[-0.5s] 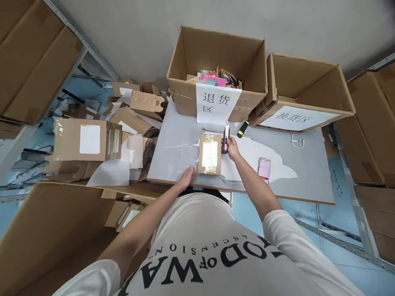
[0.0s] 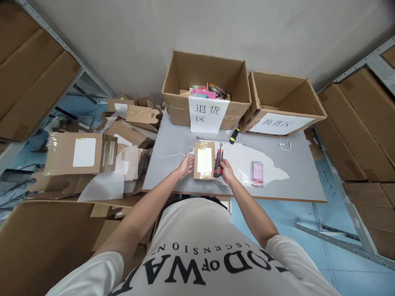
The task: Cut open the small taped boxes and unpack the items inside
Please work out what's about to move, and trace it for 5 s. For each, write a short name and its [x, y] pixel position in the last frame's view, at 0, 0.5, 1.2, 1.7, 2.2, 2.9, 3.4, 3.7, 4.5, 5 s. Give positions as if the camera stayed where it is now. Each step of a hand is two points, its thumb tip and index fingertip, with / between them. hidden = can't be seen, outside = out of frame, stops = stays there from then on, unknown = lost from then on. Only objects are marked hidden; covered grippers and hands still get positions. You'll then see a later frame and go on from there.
red and black utility knife: [218, 162] [217, 152] [204, 145] [226, 144] [230, 174] [228, 173] [228, 174] [227, 180] [233, 179] [231, 172]
left hand: [187, 152]/[198, 156] [187, 159]/[197, 157] [192, 168]/[199, 164] [204, 173]/[202, 166] [207, 171]/[204, 150] [202, 174]/[203, 149] [203, 171]/[203, 149] [203, 171]/[203, 149] [203, 174]/[201, 153] [198, 176]/[198, 160]
right hand: [220, 161]/[220, 162] [216, 151]/[217, 151] [203, 145]/[204, 146] [227, 145]/[227, 144] [230, 176]/[230, 169] [230, 174]/[229, 167] [228, 178]/[226, 171] [228, 181]/[226, 174] [236, 180]/[234, 173] [233, 180]/[234, 170]

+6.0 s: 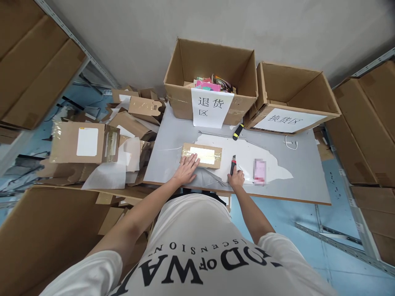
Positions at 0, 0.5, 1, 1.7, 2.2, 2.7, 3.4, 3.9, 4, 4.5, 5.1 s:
right hand: [230, 173]/[236, 166] [206, 156]/[206, 144] [204, 153]/[202, 146] [210, 138]/[215, 138] [210, 147]/[212, 134] [208, 165]/[207, 157] [207, 180]/[203, 172] [205, 163]/[202, 164] [205, 162]/[203, 164] [209, 167]/[218, 152] [210, 168]/[219, 150]

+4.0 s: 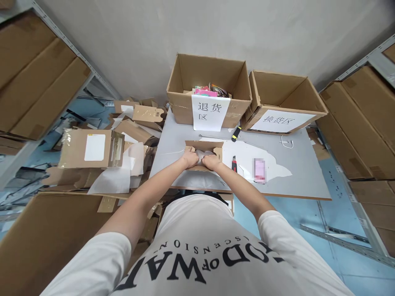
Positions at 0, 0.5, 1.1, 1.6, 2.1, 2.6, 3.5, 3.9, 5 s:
small oblong taped cardboard box with white label: [203, 156] [203, 157] [203, 158] [203, 159] [203, 158] [203, 158] [196, 152] stops
white foam wrapping sleeve: [201, 155] [201, 155] [201, 155] [196, 155] [197, 156] [197, 157] [207, 145] [203, 153] [186, 149]
peach-pink illustrated card packet: hidden hidden hidden hidden hidden hidden [206, 143] [203, 151] [208, 147]
left hand: [197, 164]/[196, 164] [194, 166]/[189, 150] [194, 170]/[184, 147] [195, 170]/[183, 148] [195, 170]/[183, 148] [196, 170]/[183, 148] [200, 149]/[199, 147] [194, 151]/[194, 149] [177, 144]/[178, 145]
right hand: [207, 162]/[205, 164] [211, 166]/[219, 152] [212, 168]/[219, 150] [202, 162]/[213, 153] unknown

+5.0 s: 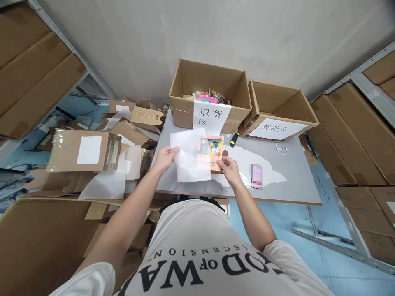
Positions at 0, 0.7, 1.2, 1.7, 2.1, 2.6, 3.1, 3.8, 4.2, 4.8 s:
small oblong taped cardboard box with white label: [218, 168] [218, 168] [218, 168] [218, 168] [218, 168] [218, 168] [218, 168] [218, 168] [218, 168] [205, 158]
white foam wrapping sleeve: [189, 155] [162, 162] stops
peach-pink illustrated card packet: [210, 154] [214, 157] [210, 167] [208, 154] [211, 162] [213, 159] [212, 156] [213, 156] [215, 154] [226, 112]
left hand: [180, 149]/[180, 150] [174, 140]/[173, 135] [197, 156]/[198, 152] [193, 157]/[193, 156] [192, 160]/[194, 159] [200, 169]/[198, 166] [200, 168]/[198, 166] [196, 161]/[202, 160] [197, 156]/[205, 158] [198, 163]/[197, 159]
right hand: [217, 161]/[216, 160] [224, 163]/[221, 161] [222, 167]/[218, 164] [224, 162]/[222, 160] [226, 157]/[224, 156] [230, 154]/[224, 150] [222, 161]/[220, 159] [223, 160]/[220, 159] [225, 157]/[222, 156] [234, 116]/[232, 115]

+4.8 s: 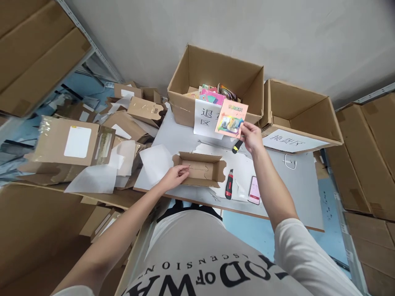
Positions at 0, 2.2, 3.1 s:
small oblong taped cardboard box with white label: [199, 169] [186, 167] [99, 97]
left hand: [191, 174]/[191, 168] [158, 173]/[165, 169] [28, 136]/[69, 124]
right hand: [240, 126]/[238, 123] [197, 183]/[200, 168] [123, 119]/[132, 98]

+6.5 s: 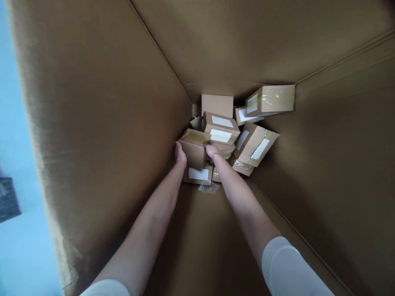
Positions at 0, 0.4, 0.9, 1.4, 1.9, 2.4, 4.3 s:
small squarish taped cardboard box: hidden [196, 153] [214, 174] outside hidden hidden outside

